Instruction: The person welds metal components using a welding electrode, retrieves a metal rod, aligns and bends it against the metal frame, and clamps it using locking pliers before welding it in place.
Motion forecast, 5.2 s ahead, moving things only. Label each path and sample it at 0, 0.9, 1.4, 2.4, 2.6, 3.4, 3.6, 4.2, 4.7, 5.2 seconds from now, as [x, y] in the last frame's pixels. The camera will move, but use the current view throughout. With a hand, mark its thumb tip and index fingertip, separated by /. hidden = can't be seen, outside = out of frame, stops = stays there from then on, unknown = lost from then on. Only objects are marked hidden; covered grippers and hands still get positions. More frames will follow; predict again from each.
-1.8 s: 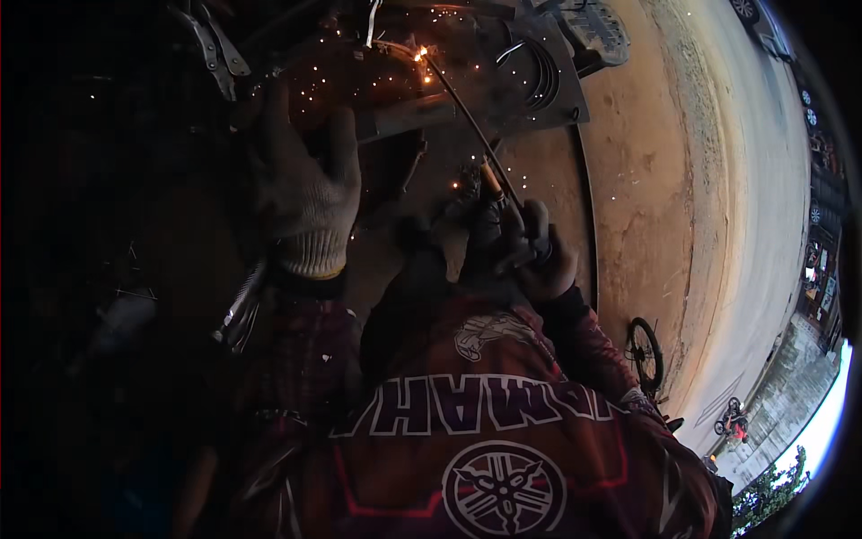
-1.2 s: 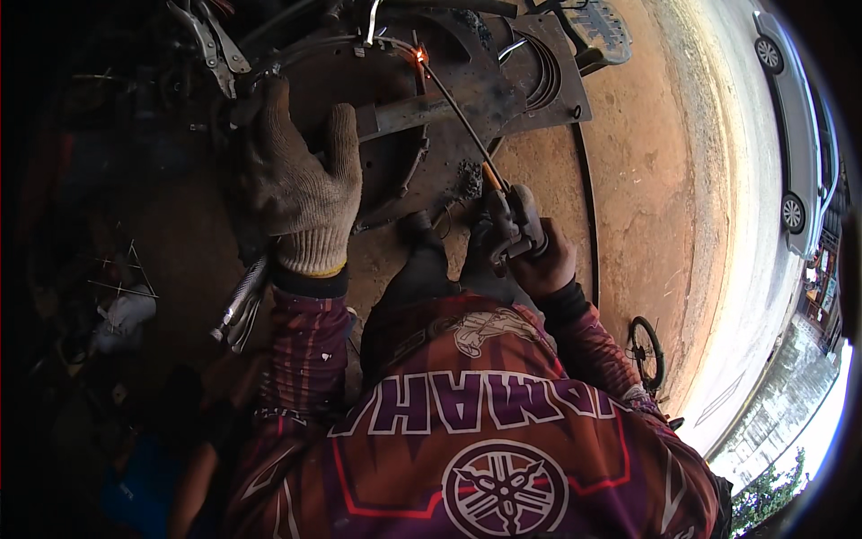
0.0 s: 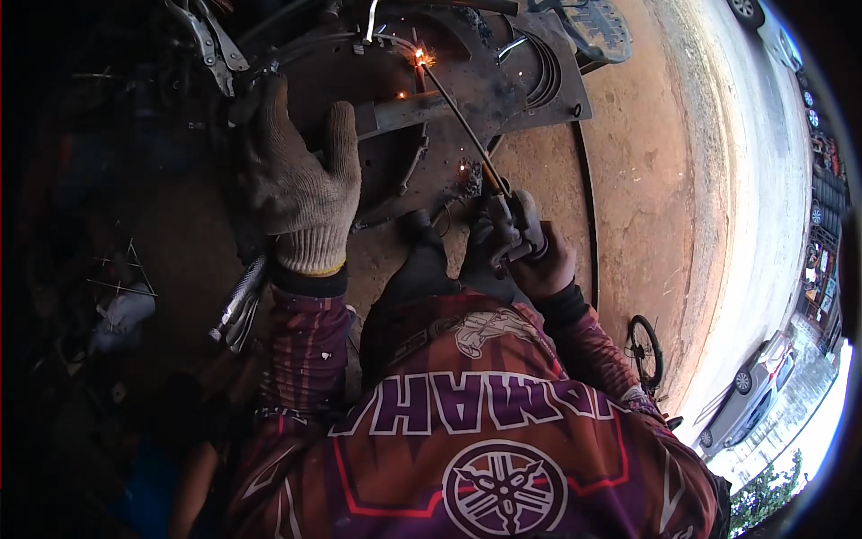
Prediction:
welding electrode holder with electrode: [516, 229] [523, 202] [520, 205] [542, 185] [545, 178] [550, 191] [544, 190] [537, 185] stops
left hand: [343, 107]/[282, 81] [363, 83]/[304, 57] [361, 87]/[299, 61] [407, 54]/[348, 25] [414, 48]/[360, 13] [412, 52]/[353, 16] [403, 56]/[347, 25] [396, 56]/[341, 27] [389, 65]/[333, 35] [389, 66]/[323, 38]
right hand: [499, 260]/[520, 229] [511, 233]/[530, 206] [507, 235]/[527, 210] [529, 214]/[548, 187] [535, 208]/[553, 183] [531, 216]/[552, 189] [529, 216]/[549, 189] [528, 214]/[544, 189] stops

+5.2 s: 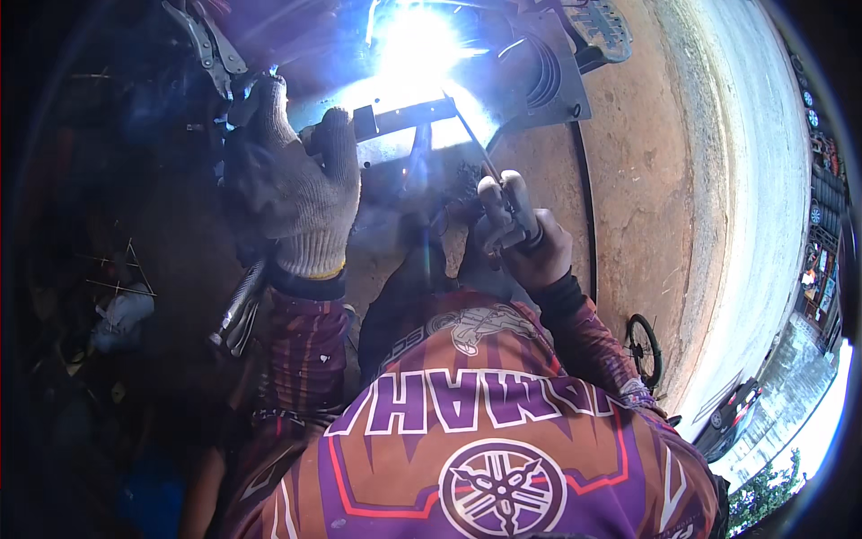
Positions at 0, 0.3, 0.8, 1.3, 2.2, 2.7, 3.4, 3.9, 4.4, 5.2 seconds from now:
welding electrode holder with electrode: [512, 212] [543, 203] [589, 185] [733, 17] outside hidden hidden hidden hidden [663, 28]
left hand: [345, 107]/[277, 82] [379, 90]/[320, 62] [376, 91]/[321, 61] [354, 110]/[294, 82] [326, 128]/[270, 105] [310, 129]/[270, 108] [306, 77]/[297, 52] [321, 74]/[309, 53] [320, 66]/[308, 45] [280, 116]/[234, 119]
right hand: [499, 246]/[518, 219] [518, 230]/[543, 200] [557, 203]/[579, 186] [711, 32]/[706, 25] unknown

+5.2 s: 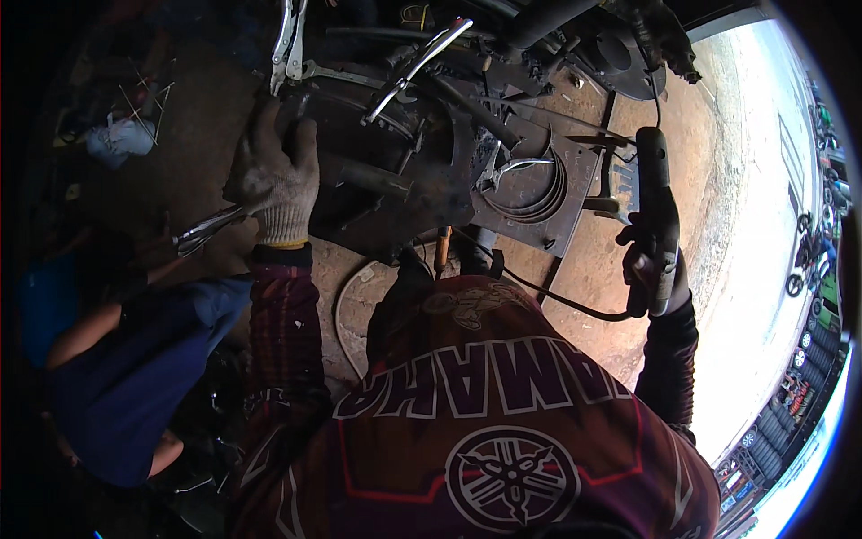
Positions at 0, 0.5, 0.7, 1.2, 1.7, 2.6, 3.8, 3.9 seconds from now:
welding electrode holder with electrode: [655, 216] [627, 161] [622, 145] [606, 130] [604, 125] [601, 102] stops
left hand: [307, 119]/[279, 99] [306, 124]/[282, 106] [302, 123]/[282, 108] [302, 124]/[285, 106] [303, 123]/[284, 108] [302, 124]/[281, 111] [304, 129]/[288, 112] [300, 129]/[287, 117]
right hand: [638, 255]/[635, 215] [613, 204]/[613, 179] [614, 186]/[614, 160] [608, 168]/[606, 145] [607, 164]/[602, 137] [613, 145]/[601, 116] [611, 128]/[596, 97] [616, 131]/[600, 100]

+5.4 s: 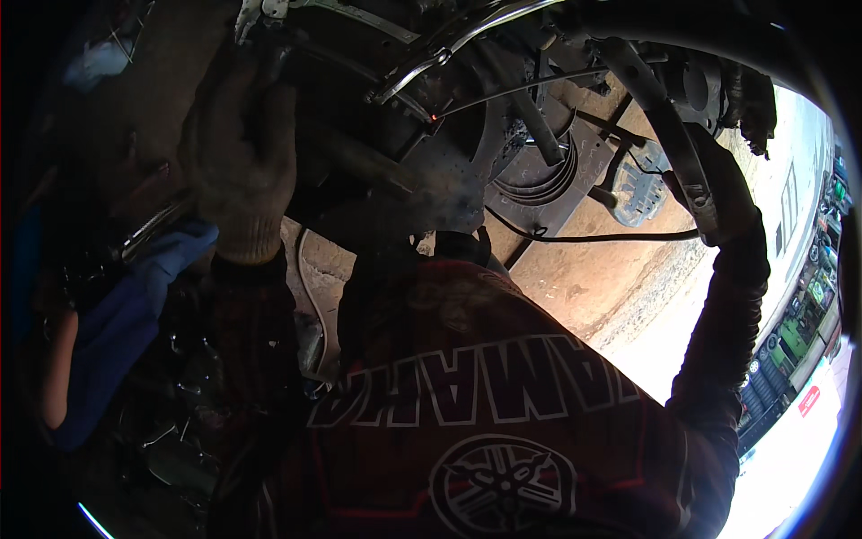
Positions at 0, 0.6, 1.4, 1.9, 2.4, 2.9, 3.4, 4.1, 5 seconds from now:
welding electrode holder with electrode: [672, 135] [670, 133] [725, 177] [768, 297] hidden hidden hidden hidden hidden
left hand: [287, 87]/[260, 61] [286, 85]/[268, 64] [289, 85]/[263, 63] [286, 83]/[264, 52] [296, 84]/[268, 61] [296, 78]/[269, 51] [301, 77]/[267, 52] [324, 84]/[318, 28] [331, 67]/[351, 24]
right hand: [668, 173]/[667, 129] [667, 172]/[667, 132] [694, 211]/[702, 179] [726, 277]/[760, 251] [832, 276]/[836, 256] unknown

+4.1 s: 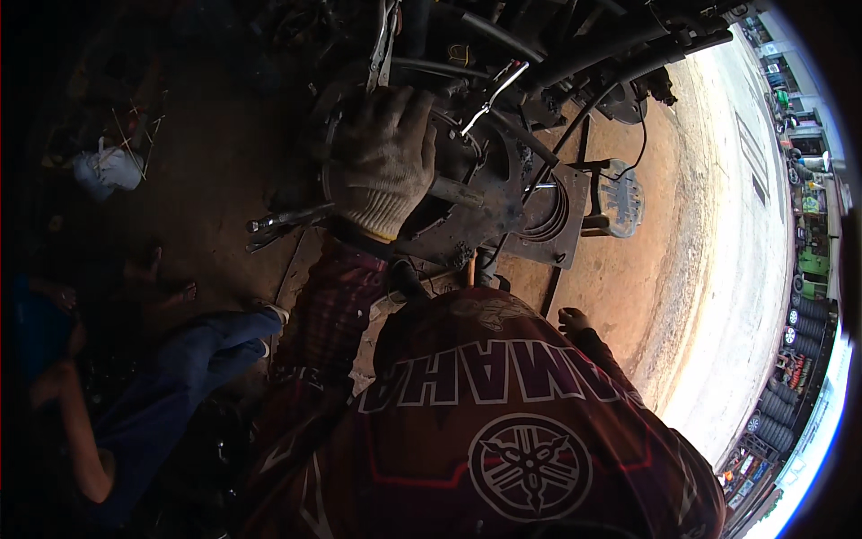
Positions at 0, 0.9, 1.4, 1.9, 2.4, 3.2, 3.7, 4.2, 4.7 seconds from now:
left hand: [427, 129]/[428, 93] [421, 125]/[432, 98] [428, 307]/[425, 291] [415, 383]/[406, 374] [414, 345]/[402, 337] [552, 312]/[540, 302] [584, 291]/[570, 287] [665, 218]/[655, 217] [631, 220]/[621, 226]
right hand: [557, 308]/[558, 310] [530, 308]/[531, 304] [540, 299]/[541, 300] [518, 289]/[519, 290] [510, 342]/[515, 327] [597, 365]/[593, 365] [634, 353]/[631, 354] [676, 306]/[673, 307] [696, 242]/[694, 245]

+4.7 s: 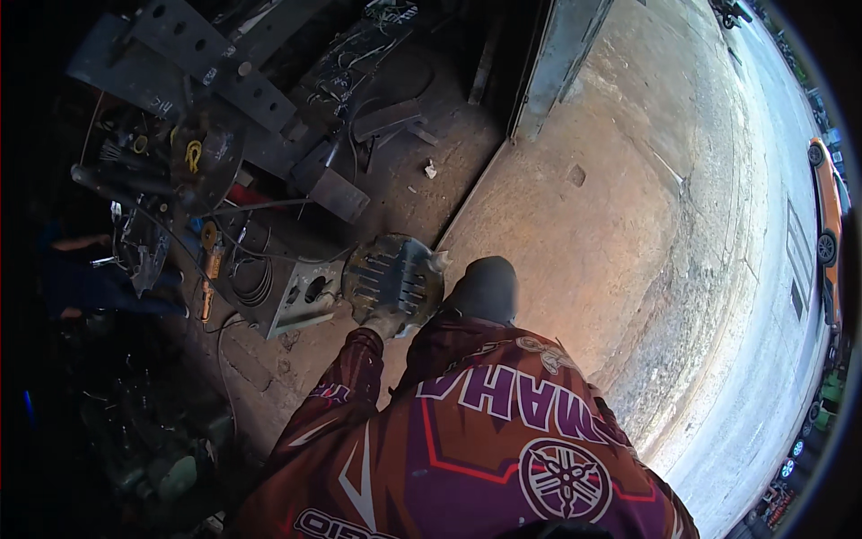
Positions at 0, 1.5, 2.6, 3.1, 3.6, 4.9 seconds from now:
curved metal rod: hidden [361, 84] [362, 88] [360, 90] [358, 99] [489, 84]
left hand: [403, 317]/[399, 321] [366, 86]/[370, 92] [368, 89]/[372, 92] [365, 91]/[369, 91] [374, 89]/[377, 91] [469, 109]/[478, 115]
right hand: [574, 377]/[575, 379] [573, 248]/[574, 259] [571, 230]/[574, 244] [571, 223]/[574, 236] [567, 222]/[571, 234] [536, 39]/[515, 50]

